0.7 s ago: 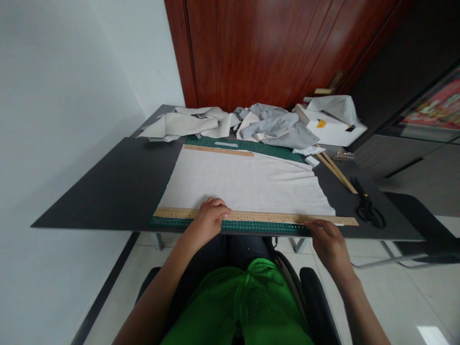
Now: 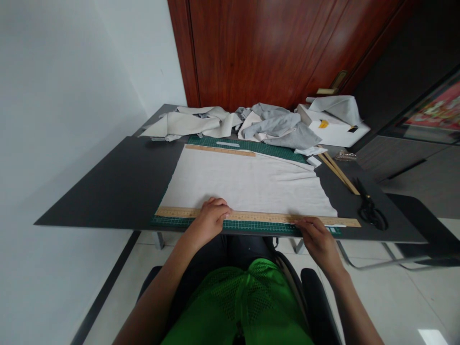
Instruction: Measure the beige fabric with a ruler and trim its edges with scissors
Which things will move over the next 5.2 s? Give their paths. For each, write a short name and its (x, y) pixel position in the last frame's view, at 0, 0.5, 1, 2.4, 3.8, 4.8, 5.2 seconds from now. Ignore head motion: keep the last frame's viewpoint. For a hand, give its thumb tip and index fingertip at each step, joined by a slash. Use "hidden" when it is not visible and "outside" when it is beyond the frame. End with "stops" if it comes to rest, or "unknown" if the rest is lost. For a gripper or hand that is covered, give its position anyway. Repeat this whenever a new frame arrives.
pink tailor's chalk: hidden hidden hidden hidden hidden (259, 224) (239, 215)
right hand: (300, 227)/(292, 224) (289, 227)/(280, 223) (291, 227)/(282, 223) (304, 232)/(288, 226) (350, 235)/(332, 227) (262, 225)/(257, 223) (238, 214)/(238, 216)

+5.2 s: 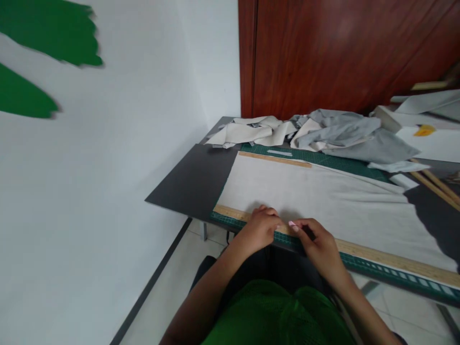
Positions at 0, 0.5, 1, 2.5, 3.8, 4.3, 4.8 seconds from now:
pink tailor's chalk: (292, 224) (289, 226) (277, 226) stops
right hand: (292, 224)/(290, 225) (290, 228)/(289, 226) (282, 227)/(281, 230) (284, 233)/(278, 231) (283, 231)/(278, 232) (282, 232)/(278, 233) (284, 236)/(278, 231)

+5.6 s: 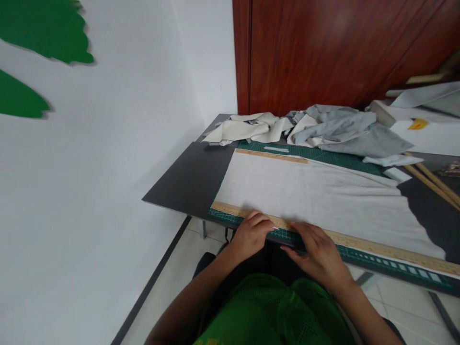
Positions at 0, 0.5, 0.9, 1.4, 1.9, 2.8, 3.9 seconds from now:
pink tailor's chalk: (275, 228) (285, 228) (281, 227) (281, 228) stops
left hand: (272, 228)/(277, 231) (277, 231)/(282, 230) (281, 228)/(284, 224) (283, 233)/(287, 220) (281, 219)/(284, 218) (278, 198)/(283, 216) (277, 198)/(282, 216)
right hand: (285, 245)/(291, 226) (287, 246)/(290, 225) (285, 240)/(285, 226) (293, 235)/(283, 226) (291, 235)/(280, 225) (295, 239)/(281, 229) (285, 232)/(279, 230)

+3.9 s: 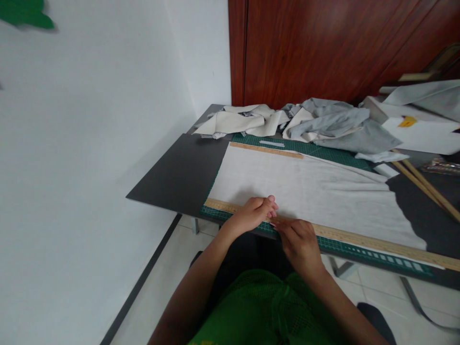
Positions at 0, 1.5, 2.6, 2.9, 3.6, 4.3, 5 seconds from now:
pink tailor's chalk: (273, 225) (282, 226) (300, 229) (295, 229) (282, 226) (269, 223) (264, 223)
left hand: (274, 196)/(278, 213) (275, 194)/(278, 213) (276, 195)/(277, 213) (276, 195)/(277, 213) (274, 194)/(277, 213) (280, 215)/(278, 215) (267, 224)/(270, 227)
right hand: (281, 229)/(274, 227) (295, 235)/(284, 227) (315, 240)/(301, 231) (308, 236)/(297, 230) (279, 227)/(268, 222) (270, 224)/(267, 219) (274, 228)/(267, 223)

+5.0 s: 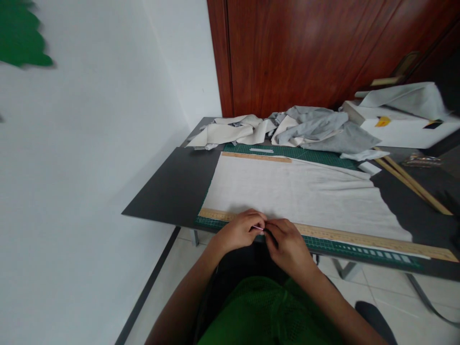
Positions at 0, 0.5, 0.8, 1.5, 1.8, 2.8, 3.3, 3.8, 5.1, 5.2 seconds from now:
left hand: (261, 229)/(264, 232) (256, 222)/(257, 226) (253, 228)/(258, 231) (251, 230)/(257, 231) (253, 235)/(254, 232) (224, 227)/(230, 225) (203, 222)/(212, 220) (196, 223)/(206, 221) (222, 224)/(227, 226) (228, 224)/(232, 227)
right hand: (267, 232)/(261, 229) (259, 241)/(262, 227) stops

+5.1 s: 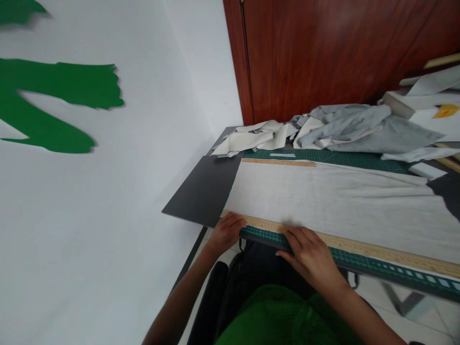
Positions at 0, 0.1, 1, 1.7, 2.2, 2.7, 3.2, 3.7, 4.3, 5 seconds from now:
pink tailor's chalk: hidden hidden hidden (265, 214) (261, 209) (231, 198) (224, 208) (226, 206) (222, 214) (222, 215)
left hand: (242, 225)/(247, 227) (247, 226)/(251, 229) (271, 235)/(272, 235) (264, 213)/(265, 217) (262, 209)/(262, 212) (232, 201)/(234, 197) (224, 205)/(223, 207) (226, 205)/(225, 208) (221, 210)/(224, 210) (222, 210)/(224, 212)
right hand: (278, 248)/(282, 234) (278, 248)/(282, 233) (278, 249)/(284, 235) (280, 256)/(286, 236) (295, 255)/(282, 249) unknown

